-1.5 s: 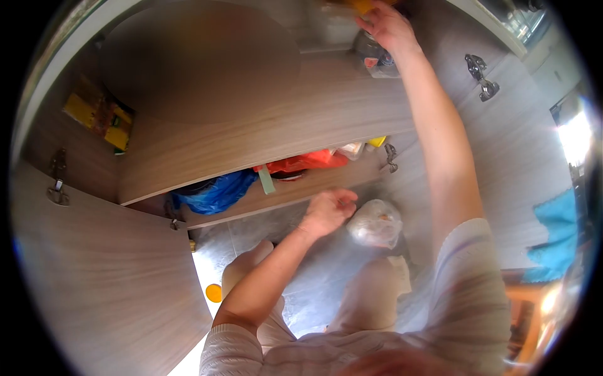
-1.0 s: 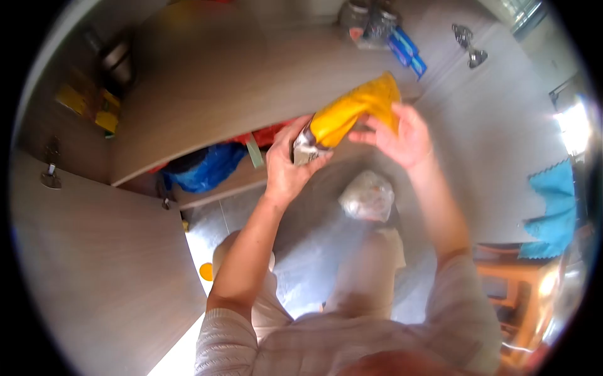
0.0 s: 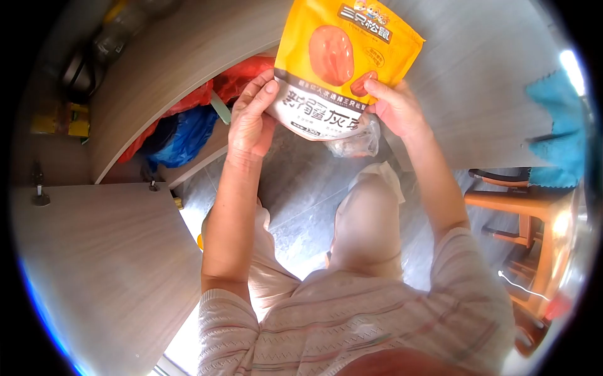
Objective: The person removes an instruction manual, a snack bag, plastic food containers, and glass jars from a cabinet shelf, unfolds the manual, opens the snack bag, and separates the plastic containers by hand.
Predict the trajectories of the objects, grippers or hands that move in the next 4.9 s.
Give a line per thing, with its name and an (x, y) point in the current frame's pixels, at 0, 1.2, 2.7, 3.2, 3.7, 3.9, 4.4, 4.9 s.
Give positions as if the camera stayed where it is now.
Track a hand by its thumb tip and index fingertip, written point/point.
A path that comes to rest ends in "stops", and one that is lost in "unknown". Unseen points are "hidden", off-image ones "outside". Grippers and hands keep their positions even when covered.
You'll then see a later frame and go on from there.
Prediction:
yellow snack bag: (341, 68) (321, 112) (351, 153) (364, 173) (346, 174) (337, 171) (328, 167) (324, 177)
left hand: (280, 87)/(280, 75) (293, 101)/(296, 90) (330, 159)/(345, 140) (369, 184)/(367, 184) (340, 180)/(341, 183) (330, 169)/(330, 178) (296, 182)/(295, 186) (309, 176)/(315, 168)
right hand: (369, 83)/(358, 68) (350, 118)/(344, 102) (378, 134)/(369, 141) (357, 161)/(358, 176) (342, 171)/(344, 185) (347, 163)/(346, 177) (353, 172)/(363, 185) (329, 181)/(343, 192)

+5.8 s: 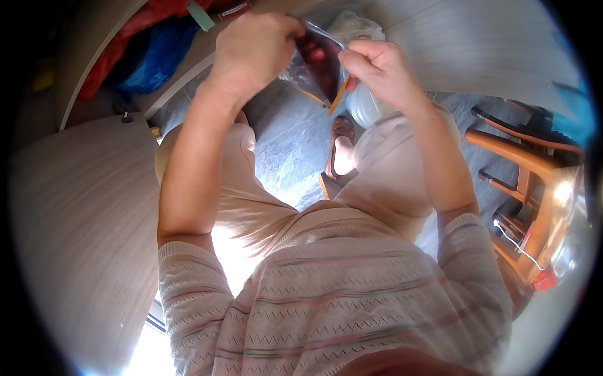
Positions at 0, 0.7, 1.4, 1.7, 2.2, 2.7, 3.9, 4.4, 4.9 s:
yellow snack bag: (318, 66) (341, 76) (345, 73) (348, 77) (324, 68) (319, 45) (339, 86) (330, 68) (316, 61)
red date: hidden hidden (267, 26) (275, 43) hidden hidden hidden hidden hidden
left hand: (286, 40)/(298, 29) (335, 72)/(341, 62) (256, 14)/(272, 8) (288, 40)/(306, 15) (323, 48)/(313, 48) (259, 4)/(267, 1) (352, 70)/(348, 62) (326, 39)/(321, 32) (283, 23)/(284, 15)
right hand: (341, 55)/(353, 74) (356, 54)/(364, 72) (378, 66)/(391, 82) (382, 70)/(389, 88) (399, 82)/(384, 49) (397, 51)/(383, 44) (351, 76)/(355, 71) (370, 63)/(373, 63) (391, 59)/(387, 59)

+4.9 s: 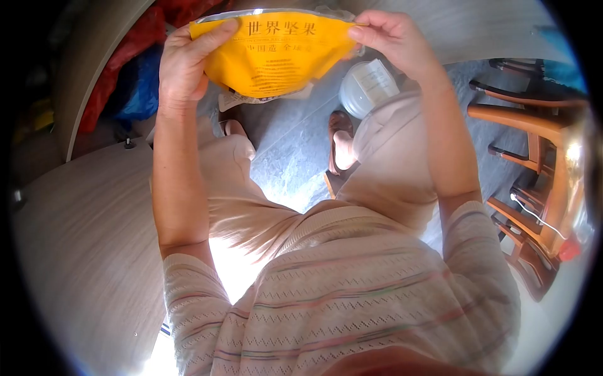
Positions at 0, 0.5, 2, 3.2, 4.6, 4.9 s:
yellow snack bag: (273, 55) (289, 73) (330, 83) (478, 118) (587, 192) hidden
left hand: (231, 27)/(234, 20) (290, 52)/(290, 47) (309, 48)/(294, 56) (469, 157)/(473, 118) (460, 155)/(452, 152) (445, 144)/(440, 142)
right hand: (349, 35)/(348, 37) (314, 60)/(321, 55) (329, 74)/(339, 69) (509, 221)/(507, 184) unknown

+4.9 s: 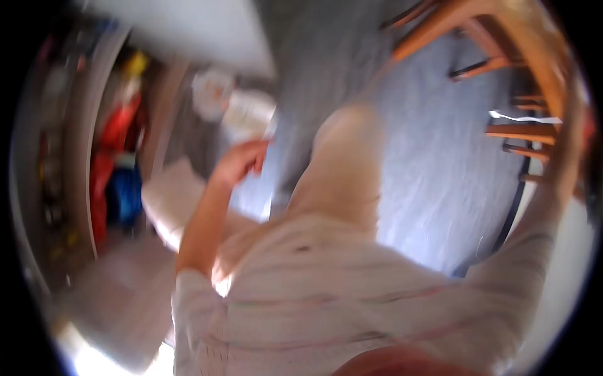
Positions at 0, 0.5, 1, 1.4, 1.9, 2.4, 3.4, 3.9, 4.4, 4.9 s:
small wooden stool: hidden (275, 212) (276, 194) (268, 163) (135, 286) hidden hidden hidden hidden hidden
left hand: (261, 146)/(270, 143) (176, 137)/(182, 121) (179, 134)/(188, 123) (154, 124)/(160, 116) (145, 158)/(149, 150) (144, 165)/(140, 148) (65, 199)/(64, 193) (85, 148)/(86, 145) (81, 153)/(83, 150) (73, 176)/(76, 169)

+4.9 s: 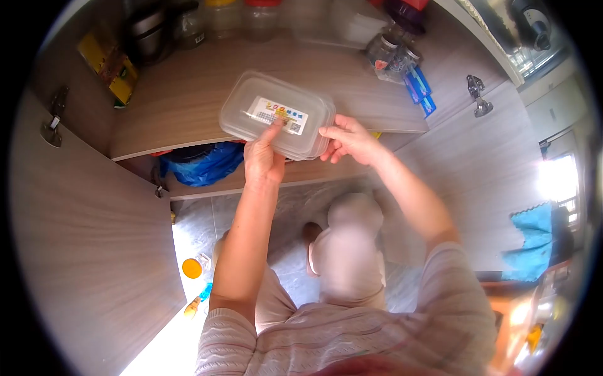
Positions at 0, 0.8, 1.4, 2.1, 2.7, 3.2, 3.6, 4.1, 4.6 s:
clear plastic lids with label: (277, 115) (282, 117) (282, 121) (193, 117) (188, 112) (185, 117) (186, 126) stops
shallow clear plastic container: (319, 37) (319, 37) (319, 37) (319, 37) (328, 43) (350, 78) (341, 157) (329, 202) (328, 198)
stack of translucent plastic containers: (356, 21) (353, 25) (341, 29) (262, 64) stops
left hand: (276, 119)/(271, 110) (285, 125)/(280, 116) (282, 128)/(278, 118) (186, 122)/(182, 115) (188, 118)/(185, 112) (191, 120)/(192, 120) (200, 137)/(203, 145) (335, 199)/(295, 146) (331, 190)/(303, 150)
right hand: (325, 127)/(322, 126) (368, 15)/(367, 30) (362, 18)/(357, 31) (319, 42)/(325, 40) (320, 51)/(316, 48) (367, 63)/(372, 63) (382, 122)/(377, 124) (348, 176)/(348, 172) (349, 207)/(335, 160)

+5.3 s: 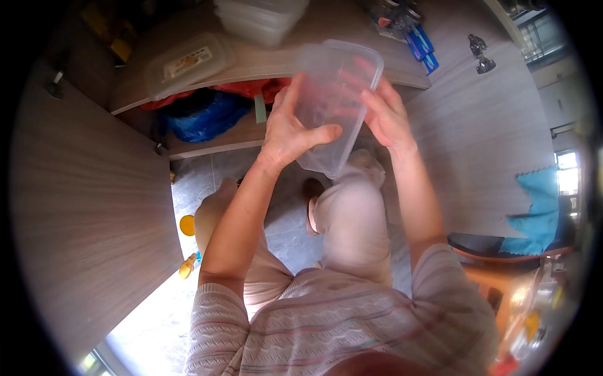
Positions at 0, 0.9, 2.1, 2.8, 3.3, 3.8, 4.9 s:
shallow clear plastic container: (334, 105) (303, 106) (297, 58) (298, 54) (308, 63) stops
stack of translucent plastic containers: (261, 17) (262, 15) (396, 61) (374, 111) (368, 158) (369, 181) (357, 171)
left hand: (335, 132)/(300, 78) (290, 102)/(302, 91) (256, 61)/(282, 52) (277, 66)/(274, 60) (347, 176)/(358, 111) (355, 188)/(366, 139) (344, 175)/(354, 126)
right hand: (364, 89)/(358, 61) (290, 2)/(297, 9) (433, 97)/(422, 91) (425, 144)/(413, 137) (406, 188)/(388, 171) (410, 226)/(413, 155) (448, 186)/(417, 139)

